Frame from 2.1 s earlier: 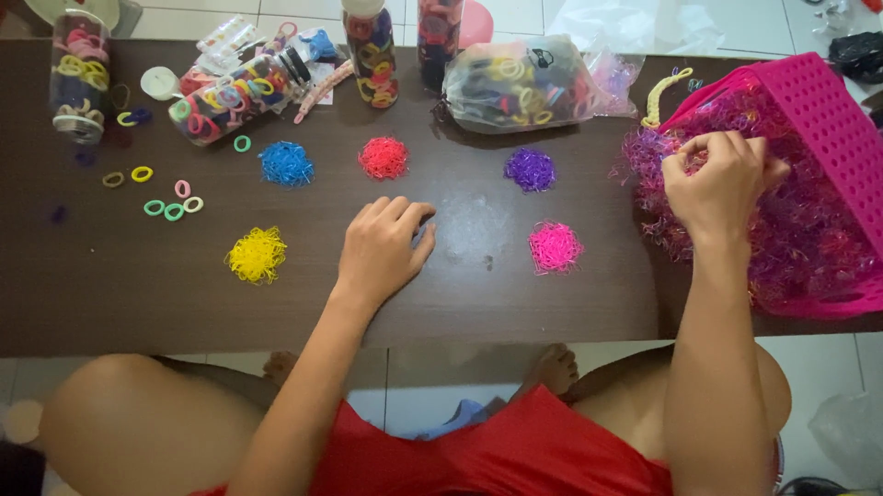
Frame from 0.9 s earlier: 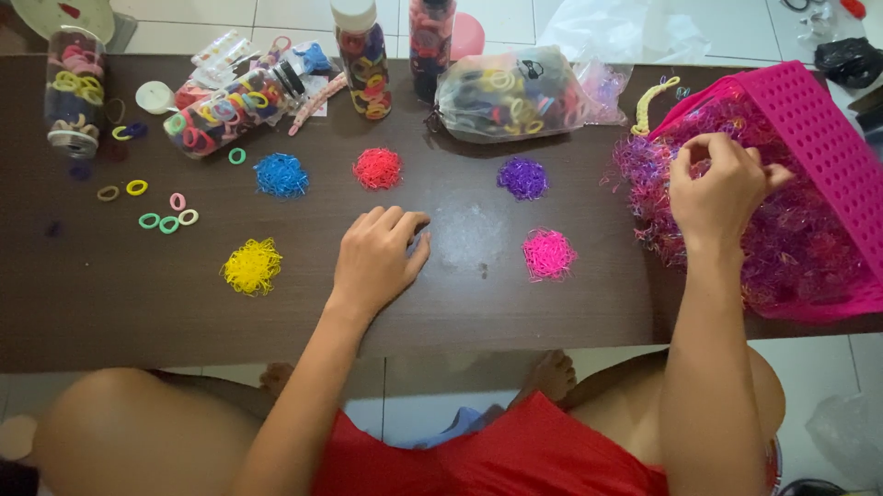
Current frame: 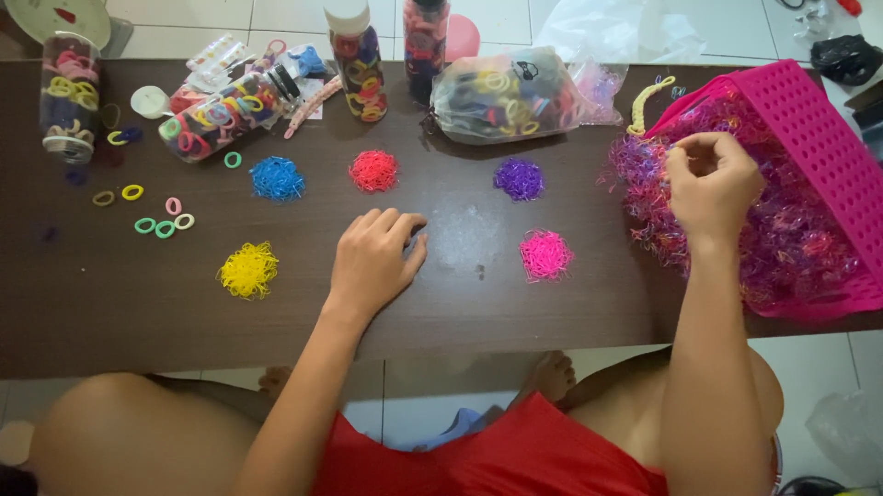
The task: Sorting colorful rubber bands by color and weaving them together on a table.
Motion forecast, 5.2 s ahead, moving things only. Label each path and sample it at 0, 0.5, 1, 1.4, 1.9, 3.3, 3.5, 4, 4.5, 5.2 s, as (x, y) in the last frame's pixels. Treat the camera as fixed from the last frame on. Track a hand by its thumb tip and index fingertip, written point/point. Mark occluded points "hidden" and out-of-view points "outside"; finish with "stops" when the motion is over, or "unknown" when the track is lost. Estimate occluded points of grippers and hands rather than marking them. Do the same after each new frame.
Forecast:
small blue rubber band: hidden hidden hidden hidden (482, 260) (512, 239) (515, 235) (515, 244) (484, 274) (295, 168)
small yellow rubber band: hidden hidden (498, 258) (492, 260) (482, 261) hidden (244, 242) (248, 245) hidden hidden
left hand: (418, 233)/(419, 222) (438, 239)/(441, 227) (499, 263)/(495, 260) (494, 268)/(482, 272) (487, 265)/(480, 276) (291, 234)/(284, 234) (234, 250)/(224, 246) (241, 252)/(224, 257) (475, 282)/(478, 269) (293, 175)/(288, 178)
right hand: (681, 154)/(680, 147) (556, 212)/(553, 210) (505, 254)/(498, 255) (499, 260)/(494, 262) (496, 267)/(485, 266) (516, 248)/(523, 219) (525, 245)/(533, 213) (522, 251)/(529, 221) (492, 271)/(497, 245) (519, 247)/(523, 230)

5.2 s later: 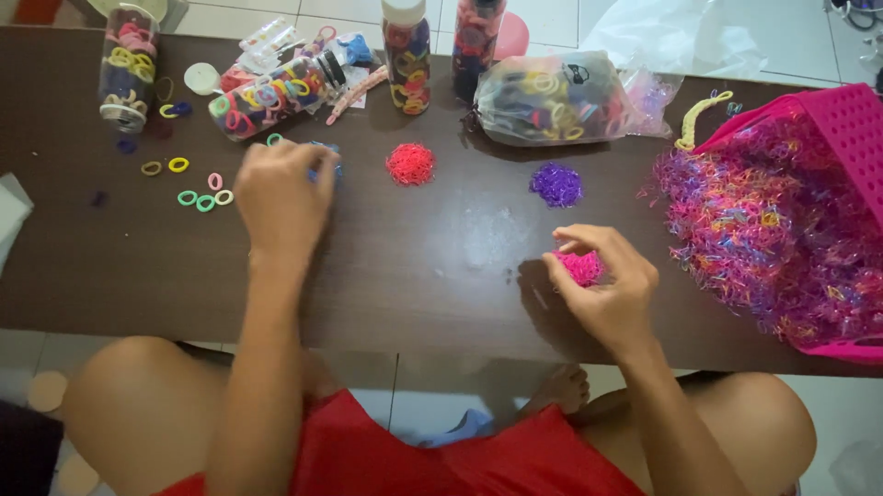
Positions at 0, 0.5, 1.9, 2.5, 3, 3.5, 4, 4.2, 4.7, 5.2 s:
left hand: (330, 159)/(325, 161) (320, 155)/(307, 143) (463, 230)/(461, 219) stops
right hand: (551, 249)/(558, 231) (718, 199)/(723, 171) (644, 167)/(651, 162) (658, 169)/(662, 165) (700, 174)/(690, 162) (671, 201)/(674, 190) (667, 201)/(667, 197) (658, 202)/(659, 197) (628, 218)/(636, 205) (629, 215)/(636, 205)

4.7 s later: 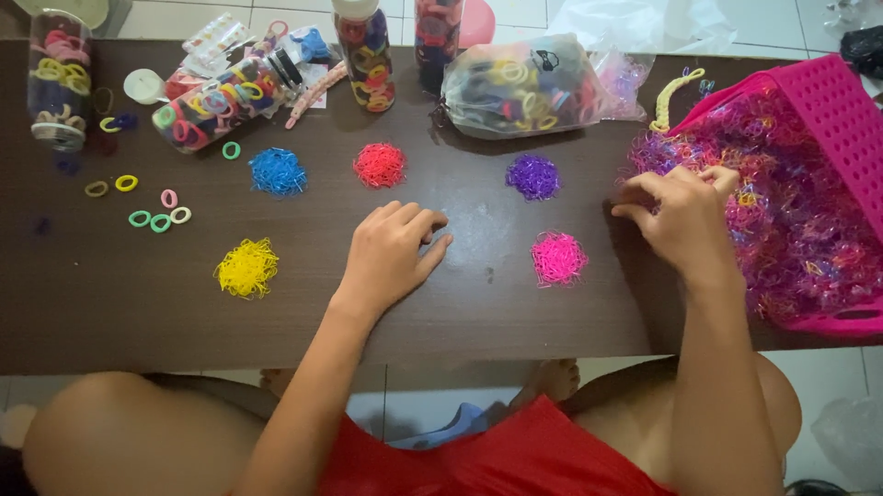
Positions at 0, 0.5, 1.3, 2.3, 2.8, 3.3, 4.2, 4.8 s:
left hand: (443, 234)/(440, 224) (441, 233)/(440, 223) (522, 272)/(520, 253) (373, 157)/(377, 152) (415, 174)/(386, 123) (410, 159)/(402, 139) (410, 163)/(400, 132) (408, 163)/(395, 124)
right hand: (615, 209)/(623, 196) (616, 206)/(623, 196) (529, 250)/(536, 246) (566, 237)/(564, 233) (602, 217)/(599, 217) (682, 189)/(679, 178) (694, 150)/(693, 146) (693, 166)/(688, 155)

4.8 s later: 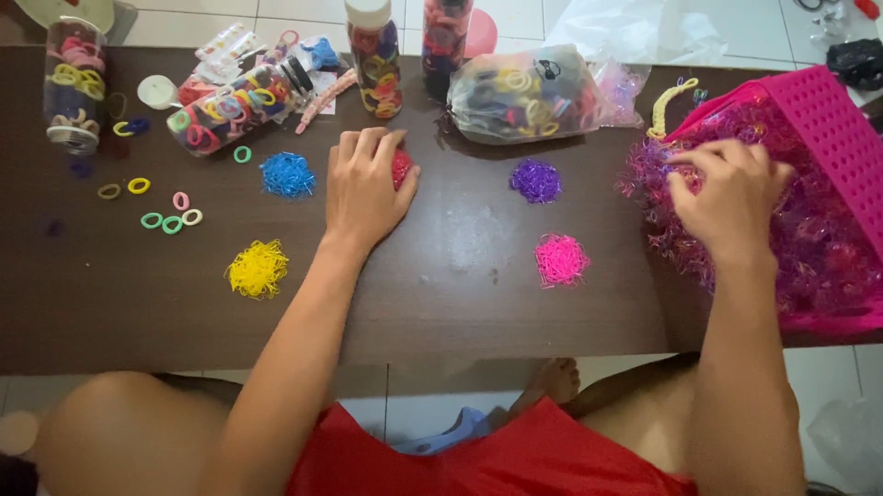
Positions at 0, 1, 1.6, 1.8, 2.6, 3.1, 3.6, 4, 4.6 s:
left hand: (410, 168)/(398, 131) (413, 172)/(401, 135) (414, 172)/(404, 138) (414, 172)/(404, 137) (414, 171)/(402, 133) (415, 171)/(403, 135) (413, 169)/(403, 132) (429, 219)/(428, 186) (417, 235)/(415, 207)
right hand: (681, 170)/(677, 161) (649, 173)/(644, 169) (556, 200)/(567, 161) (540, 217)/(561, 157) (683, 184)/(681, 174) (637, 194)/(649, 183) (621, 241)/(614, 224) (683, 193)/(679, 182) (648, 173)/(658, 165)

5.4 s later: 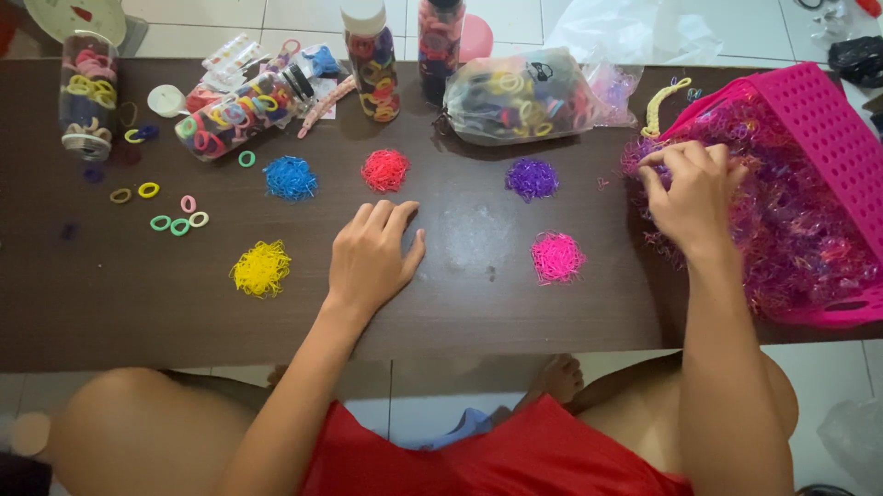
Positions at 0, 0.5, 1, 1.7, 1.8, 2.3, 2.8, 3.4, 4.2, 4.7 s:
left hand: (414, 227)/(410, 201) (415, 227)/(410, 203) (415, 227)/(410, 203) (429, 233)/(428, 210) (451, 243)/(456, 220) (479, 278)/(479, 277) (264, 236)/(264, 226) (321, 237)/(315, 219) (403, 227)/(404, 217) (404, 232)/(405, 220)
right hand: (645, 169)/(648, 166) (629, 185)/(637, 169) (630, 172)/(639, 177) (551, 211)/(546, 201) (518, 231)/(518, 220) (489, 275)/(487, 268) (583, 198)/(587, 180) (654, 173)/(647, 166) (629, 170)/(636, 165) (638, 168)/(636, 166)

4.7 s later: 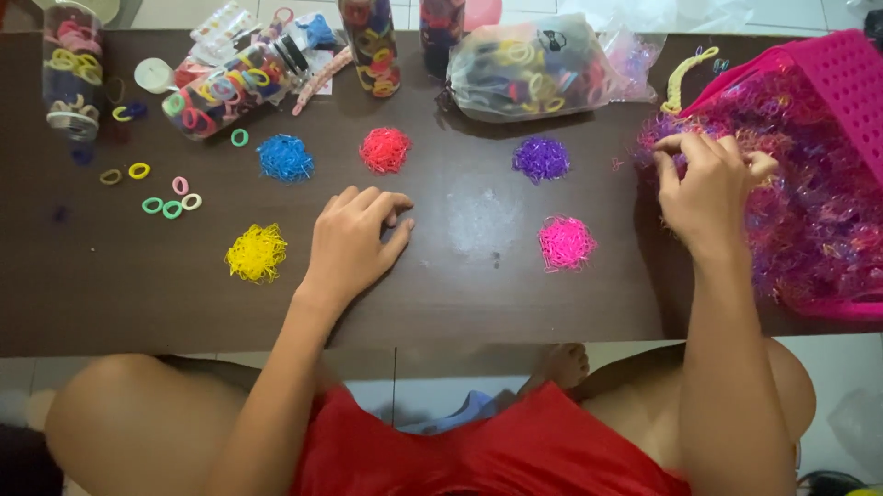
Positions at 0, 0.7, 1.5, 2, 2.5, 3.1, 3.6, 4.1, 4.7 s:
small pink rubber band: hidden hidden hidden hidden hidden (517, 206) (495, 232) (502, 233) hidden
left hand: (404, 220)/(405, 207) (483, 248)/(482, 232) (280, 171)/(267, 152) (333, 162)/(328, 129) (423, 210)/(427, 192) (467, 223)/(468, 204) (485, 233)/(487, 227) (478, 231)/(482, 227) (473, 235)/(469, 229)
right hand: (661, 152)/(659, 150) (489, 241)/(484, 240) (621, 168)/(614, 154) (654, 159)/(656, 146) (632, 150)/(642, 145) (528, 202)/(534, 195) (504, 230)/(502, 227) (508, 228)/(511, 222) (579, 186)/(580, 189)

